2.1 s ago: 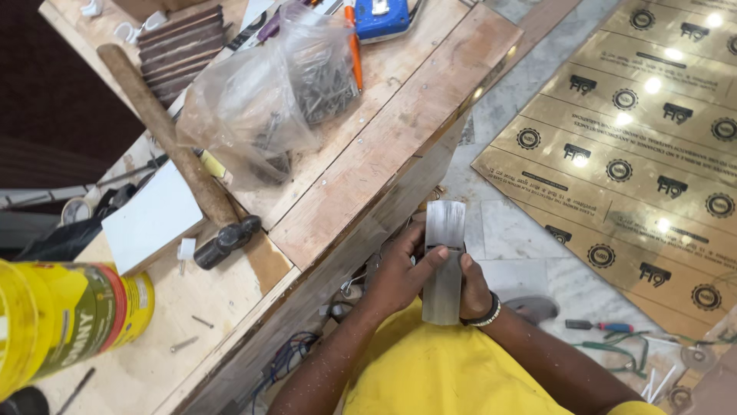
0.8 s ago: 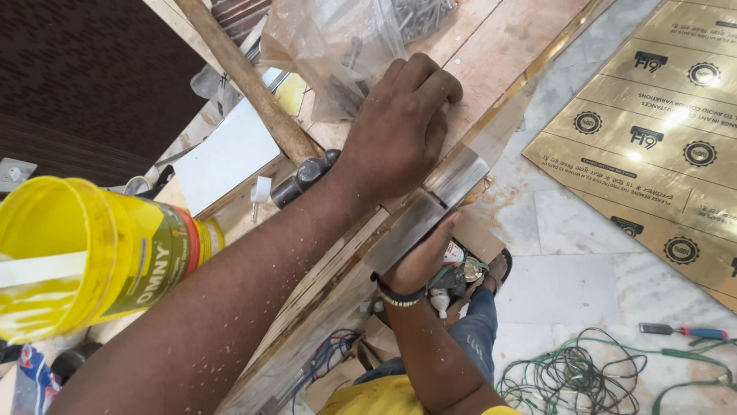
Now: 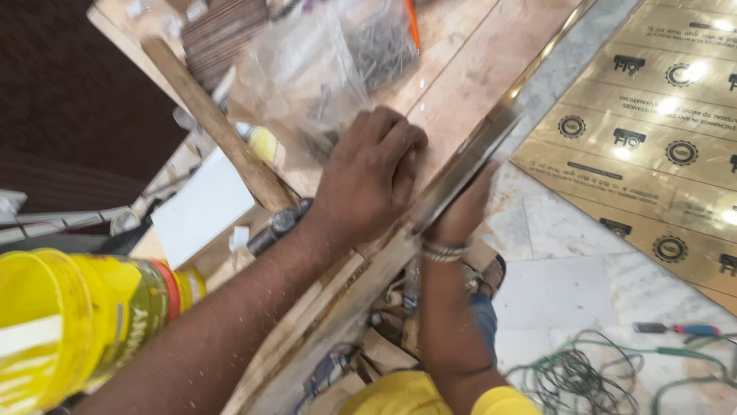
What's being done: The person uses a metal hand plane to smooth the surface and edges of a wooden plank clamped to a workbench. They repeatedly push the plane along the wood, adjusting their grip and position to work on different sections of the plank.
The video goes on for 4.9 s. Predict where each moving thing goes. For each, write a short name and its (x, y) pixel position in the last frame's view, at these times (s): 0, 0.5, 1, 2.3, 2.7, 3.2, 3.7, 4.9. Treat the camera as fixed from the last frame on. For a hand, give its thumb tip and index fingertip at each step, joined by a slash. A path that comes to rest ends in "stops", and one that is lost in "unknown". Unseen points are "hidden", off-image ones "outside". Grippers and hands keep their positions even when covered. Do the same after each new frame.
metal hand plane: (464, 169) (401, 247) (441, 202) (396, 264) (497, 156) (463, 184) (417, 242) (378, 299)
left hand: (409, 155)/(414, 147) (418, 154)/(427, 140) (423, 146)/(429, 136) (412, 148)/(419, 133) (395, 178)/(405, 157) (406, 155)/(412, 143) (423, 156)/(433, 131) (428, 162)/(441, 136)
right hand: (492, 172)/(465, 158) (444, 241)/(428, 213) (483, 190)/(460, 179) (433, 249)/(405, 222) (527, 138)/(507, 116) (491, 180)/(467, 161) (457, 230)/(431, 199) (421, 281)/(398, 248)

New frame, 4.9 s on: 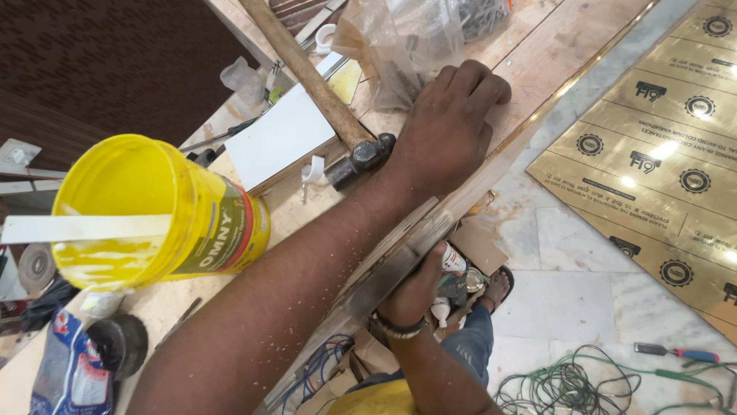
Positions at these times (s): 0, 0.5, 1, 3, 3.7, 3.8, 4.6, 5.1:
metal hand plane: (398, 262) (484, 188) (564, 114) (447, 217) (497, 160) (532, 131) (439, 216) (563, 99)
left hand: (481, 124)/(502, 97) (483, 129)/(500, 104) (472, 129)/(492, 107) (532, 103)/(552, 87) (587, 44)/(576, 40) (581, 44)/(570, 40) (592, 31)/(578, 26) (573, 42)/(557, 42)
right hand: (445, 247)/(424, 215) (532, 176)/(512, 149) (604, 102)/(586, 82) (486, 197)/(465, 184) (549, 144)/(520, 125) (583, 110)/(550, 103) (497, 197)/(470, 177) (614, 80)/(581, 71)

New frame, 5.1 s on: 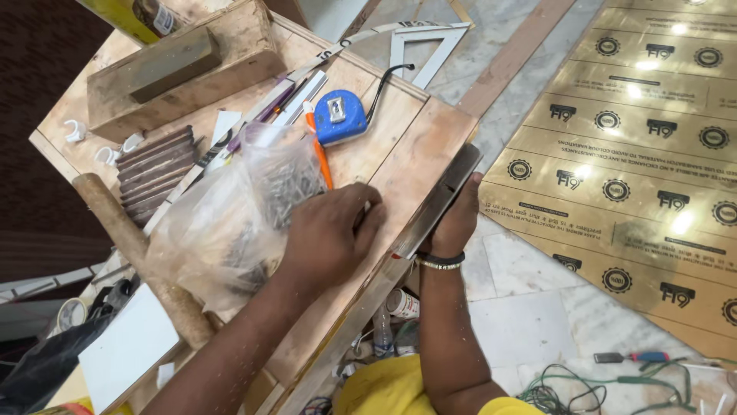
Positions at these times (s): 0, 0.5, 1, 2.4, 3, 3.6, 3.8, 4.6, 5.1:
metal hand plane: (439, 201) (445, 200) (452, 194) (381, 270) (427, 208) (389, 242) (314, 336) (434, 198) (361, 288)
left hand: (383, 209)/(373, 207) (388, 207)/(380, 206) (380, 214)/(375, 212) (365, 200)/(359, 197) (375, 188)/(369, 185) (355, 188)/(351, 184) (348, 208)/(347, 198) (350, 231)/(353, 220) (358, 211)/(358, 205)
right hand: (478, 181)/(451, 171) (485, 182)/(454, 174) (492, 180)/(462, 168) (416, 251)/(395, 241) (471, 186)/(439, 182) (427, 226)/(396, 220) (354, 314)/(345, 288) (476, 172)/(449, 162) (398, 272)/(386, 253)

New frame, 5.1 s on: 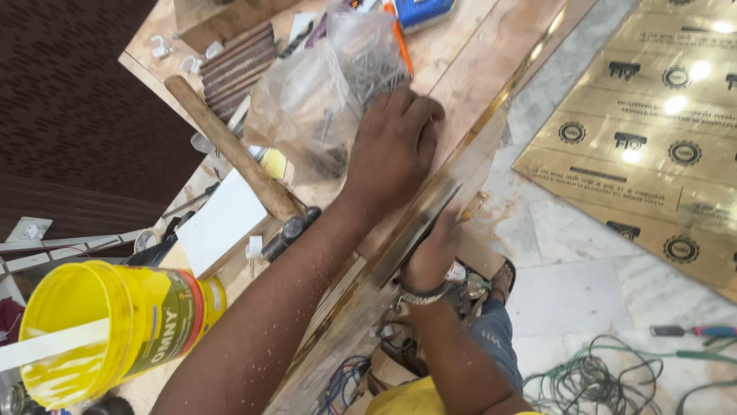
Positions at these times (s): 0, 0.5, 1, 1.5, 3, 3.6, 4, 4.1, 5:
metal hand plane: (415, 231) (430, 209) (515, 129) (409, 249) (554, 207) (569, 225) (564, 222) (560, 220) (542, 220)
left hand: (436, 125)/(436, 119) (434, 129)/(437, 120) (424, 153)/(429, 140) (442, 131)/(446, 120) (461, 200)/(452, 190) (453, 222)/(450, 185) (491, 177)/(511, 97) (496, 184)/(539, 122) (491, 208)/(486, 148)
right hand: (455, 211)/(438, 200) (474, 192)/(441, 188) (566, 96)/(529, 86) (456, 224)/(432, 210) (614, 201)/(589, 174) (633, 218)/(607, 191) (626, 210)/(596, 184) (620, 208)/(591, 184) (596, 199)/(563, 184)

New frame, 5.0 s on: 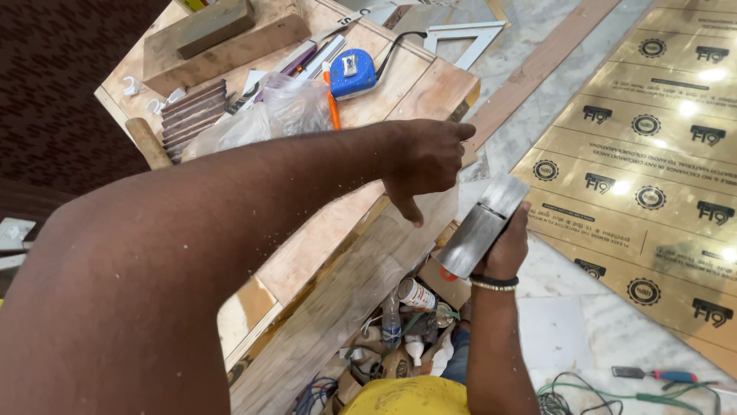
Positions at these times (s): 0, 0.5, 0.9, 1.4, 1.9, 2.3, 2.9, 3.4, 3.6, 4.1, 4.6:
metal hand plane: (484, 226) (401, 212) (351, 268) (428, 178) (461, 131) (385, 221) (427, 176) (474, 121) (463, 136) (369, 244) (456, 138)
left hand: (412, 224)/(405, 169) (441, 144)/(439, 99) (419, 113)/(421, 94) (408, 139)/(412, 118) (384, 164)/(390, 140) (397, 140)/(400, 117) (399, 150)/(402, 128) (393, 167)/(401, 144) (395, 161)/(400, 139) (399, 137)/(404, 115) (409, 146)/(414, 123)
right hand: (529, 205)/(504, 190) (437, 196)/(419, 191) (389, 248)/(373, 235) (463, 158)/(437, 152) (499, 109)/(468, 111) (423, 200)/(406, 191) (461, 158)/(434, 155) (514, 98)/(486, 88) (500, 115)/(470, 112) (405, 222)/(381, 214) (497, 113)/(464, 117)

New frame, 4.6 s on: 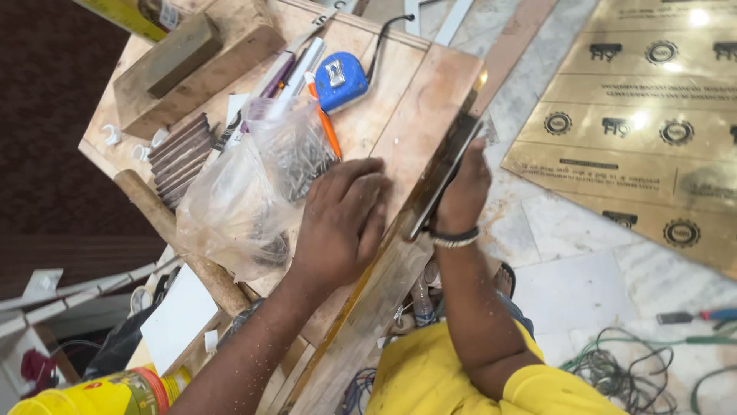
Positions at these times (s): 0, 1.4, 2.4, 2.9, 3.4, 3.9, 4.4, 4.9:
metal hand plane: (440, 175) (514, 316) (493, 289) (470, 284) (399, 315) (372, 380) (463, 238) (451, 247)
left hand: (380, 208)/(383, 183) (364, 171)/(357, 181) (360, 198)/(357, 196) (411, 253)/(397, 224) (411, 249)/(407, 237) (406, 255)/(403, 239) (416, 259)/(416, 238) (414, 254)/(413, 236)
right hand: (482, 145)/(446, 150) (548, 309)/(531, 292) (521, 267)/(492, 254) (502, 258)/(474, 246) (443, 291)/(412, 275) (413, 353)/(388, 333) (509, 205)/(473, 208) (492, 224)/(455, 224)

